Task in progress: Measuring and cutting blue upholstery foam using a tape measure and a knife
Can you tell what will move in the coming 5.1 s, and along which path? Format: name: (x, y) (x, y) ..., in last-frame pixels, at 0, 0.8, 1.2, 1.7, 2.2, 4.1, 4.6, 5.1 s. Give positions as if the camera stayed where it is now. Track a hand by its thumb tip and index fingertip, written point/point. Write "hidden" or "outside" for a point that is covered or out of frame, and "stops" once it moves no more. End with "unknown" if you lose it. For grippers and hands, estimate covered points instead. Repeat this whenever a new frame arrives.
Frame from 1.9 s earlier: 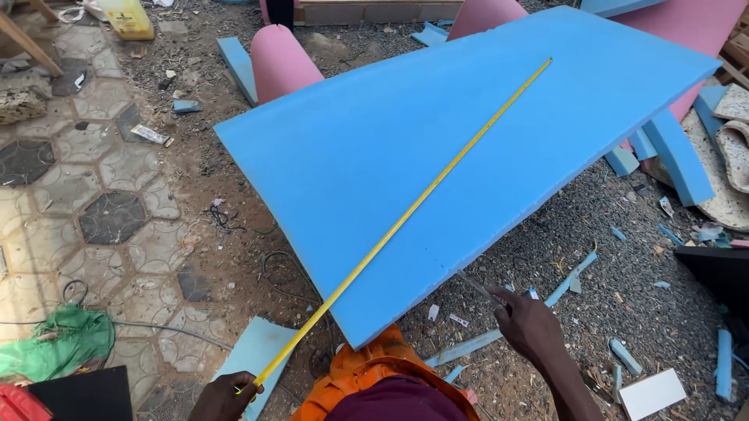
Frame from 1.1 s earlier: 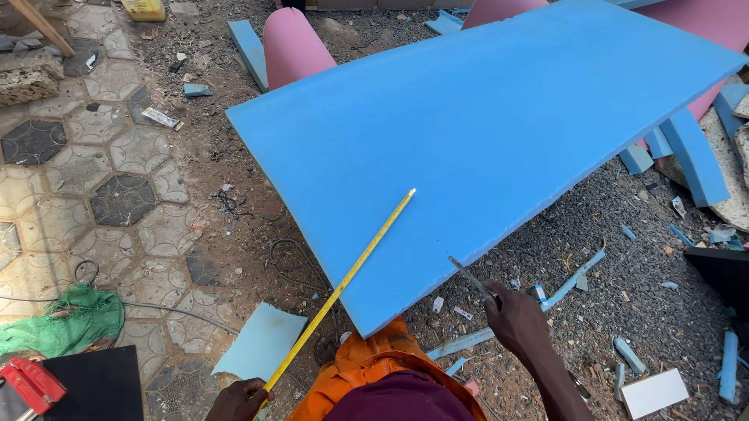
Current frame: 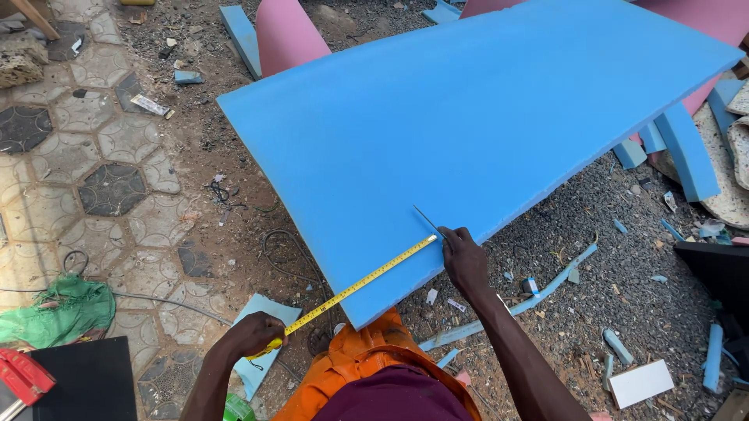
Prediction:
yellow tape measure: (268, 345) (279, 342) (337, 310) (291, 227) (236, 121) (367, 376) (281, 242) (280, 132)
long thin knife blade: (433, 227) (425, 233) (427, 231) (381, 151) (312, 70) hidden (400, 178) (302, 128)
left hand: (283, 332)/(286, 348) (305, 327)/(301, 342) (342, 305)/(343, 311) (294, 223)/(295, 224) (235, 118)/(233, 129) (383, 361)/(385, 367) (286, 233)/(287, 236) (280, 103)/(292, 112)
right hand: (445, 241)/(440, 226) (442, 253)/(436, 239) (447, 254)/(440, 234) (392, 167)/(391, 158) (325, 83)/(313, 66) (497, 313)/(484, 294) (398, 177)/(396, 160) (294, 122)/(291, 129)

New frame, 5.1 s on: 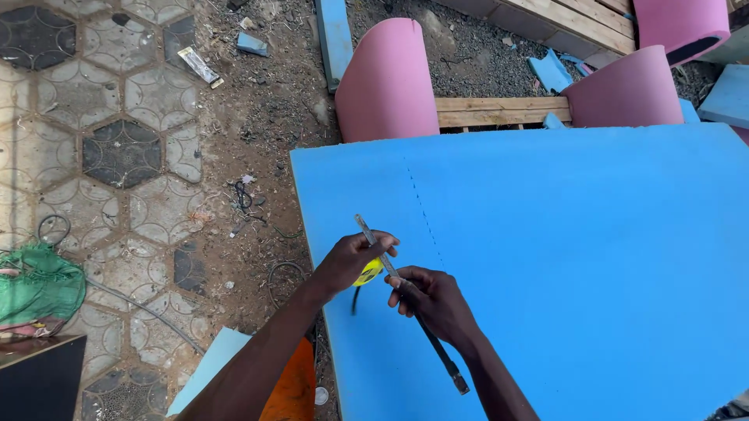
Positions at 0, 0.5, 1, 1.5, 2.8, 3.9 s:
yellow tape measure: (369, 272) (359, 199) (353, 154) hidden hidden hidden
long thin knife blade: (404, 292) (432, 158) (408, 137) (438, 197) (438, 231) (472, 324)
left hand: (385, 238)/(392, 241) (383, 133)/(348, 139) (390, 159)/(367, 160) (389, 155)/(364, 156) (384, 155)/(356, 157) (376, 158)/(349, 151)
right hand: (397, 283)/(387, 281) (445, 199)/(445, 210) (424, 161)/(429, 167) (443, 214)/(450, 221) (447, 246)/(448, 243) (480, 343)/(486, 340)

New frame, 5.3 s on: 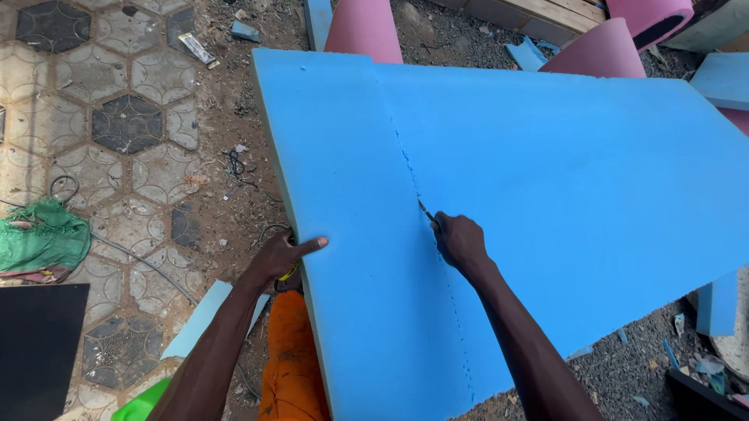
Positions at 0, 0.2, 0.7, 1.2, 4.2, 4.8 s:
yellow tape measure: (287, 274) (293, 275) (288, 278) (283, 275) (317, 308) (507, 263)
long thin knife blade: (429, 216) (446, 250) (453, 282) (455, 305) outside (685, 332)
rectangular blue foam strip: (357, 234) (362, 239) (355, 244) (350, 233) (366, 211) (577, 211)
left hand: (333, 241)/(313, 242) (335, 241)/(315, 244) (322, 243)/(313, 237) (321, 244)/(309, 240) (330, 260)/(320, 232) (548, 228)/(513, 203)
right hand: (437, 228)/(441, 230) (456, 269)/(459, 273) (463, 305)/(470, 311) (463, 333)/(468, 335) outside (699, 385)/(661, 371)

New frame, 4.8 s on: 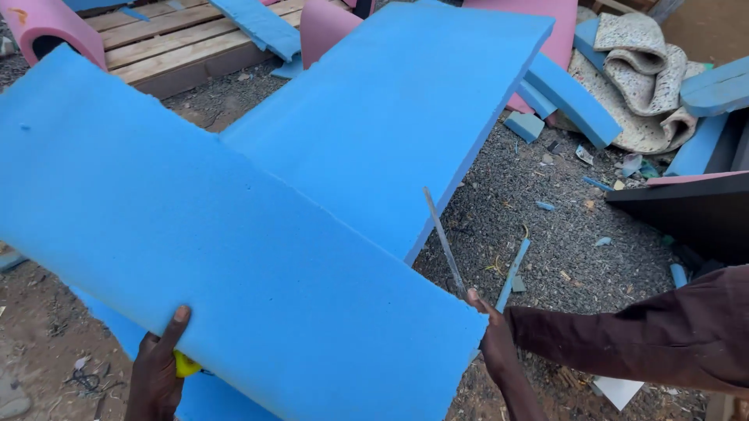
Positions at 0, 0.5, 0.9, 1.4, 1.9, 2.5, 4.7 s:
yellow tape measure: (185, 364) (385, 137) (436, 100) (477, 70) (505, 50) (515, 65) (486, 65)
long thin knife blade: (446, 246) (534, 158) hidden hidden hidden (568, 36) (463, 34)
large blue foam sheet: (380, 123) (380, 123) (380, 123) (380, 123) (380, 123) (380, 123) (365, 157)
rectangular blue foam strip: (228, 251) (400, 154) (508, 99) (594, 56) outside (523, 27) (523, 27)
left hand: (182, 306)/(170, 293) (412, 95)/(393, 103) (562, 23)/(526, 35) outside (502, 31)/(503, 44) (498, 49)/(504, 59) (444, 182)/(435, 189)
right hand: (472, 293)/(467, 290) (563, 210)/(545, 220) (624, 165)/(609, 175) (670, 80)/(654, 88) (614, 36)/(609, 25) (587, 45)/(572, 49) (478, 51)/(481, 66)

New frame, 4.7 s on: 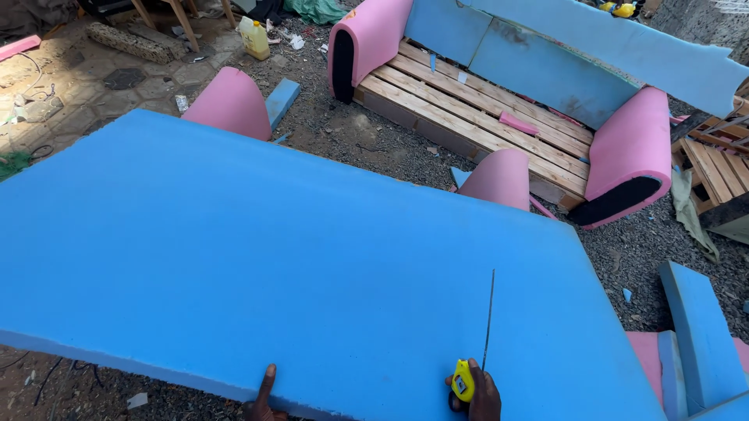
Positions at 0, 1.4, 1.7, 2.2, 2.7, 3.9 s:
yellow tape measure: (463, 380) (463, 371) (465, 369) (500, 334) (512, 286) (390, 353)
long thin knife blade: (489, 322) (487, 315) (488, 315) (538, 270) (543, 214) (433, 300)
large blue foam sheet: (304, 275) (294, 253) (299, 253) (305, 218) (314, 205) (319, 231)
left hand: (258, 377)/(256, 370) (288, 341)/(280, 343) (290, 342)/(283, 344) (303, 278)/(274, 318) (307, 233)/(294, 265) (261, 252)/(254, 259)
right hand: (472, 356)/(462, 372) (475, 349)/(457, 364) (476, 348)/(463, 358) (514, 310)/(500, 324) (521, 259)/(511, 274) (406, 332)/(398, 354)

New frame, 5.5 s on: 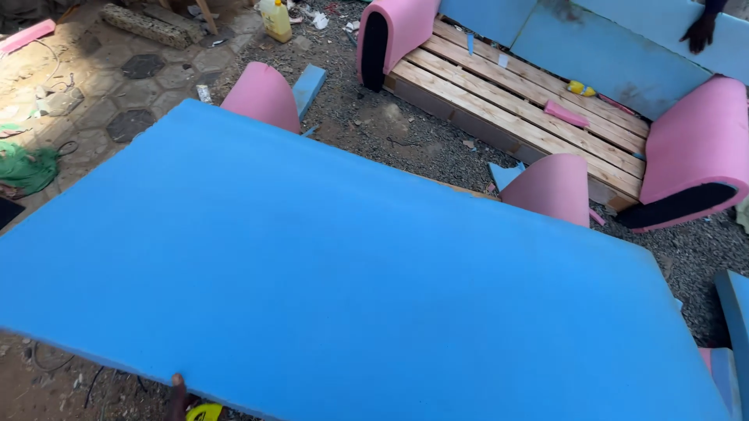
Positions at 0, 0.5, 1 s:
yellow tape measure: hidden (206, 254) (221, 100)
large blue foam sheet: hidden (413, 244) (473, 121)

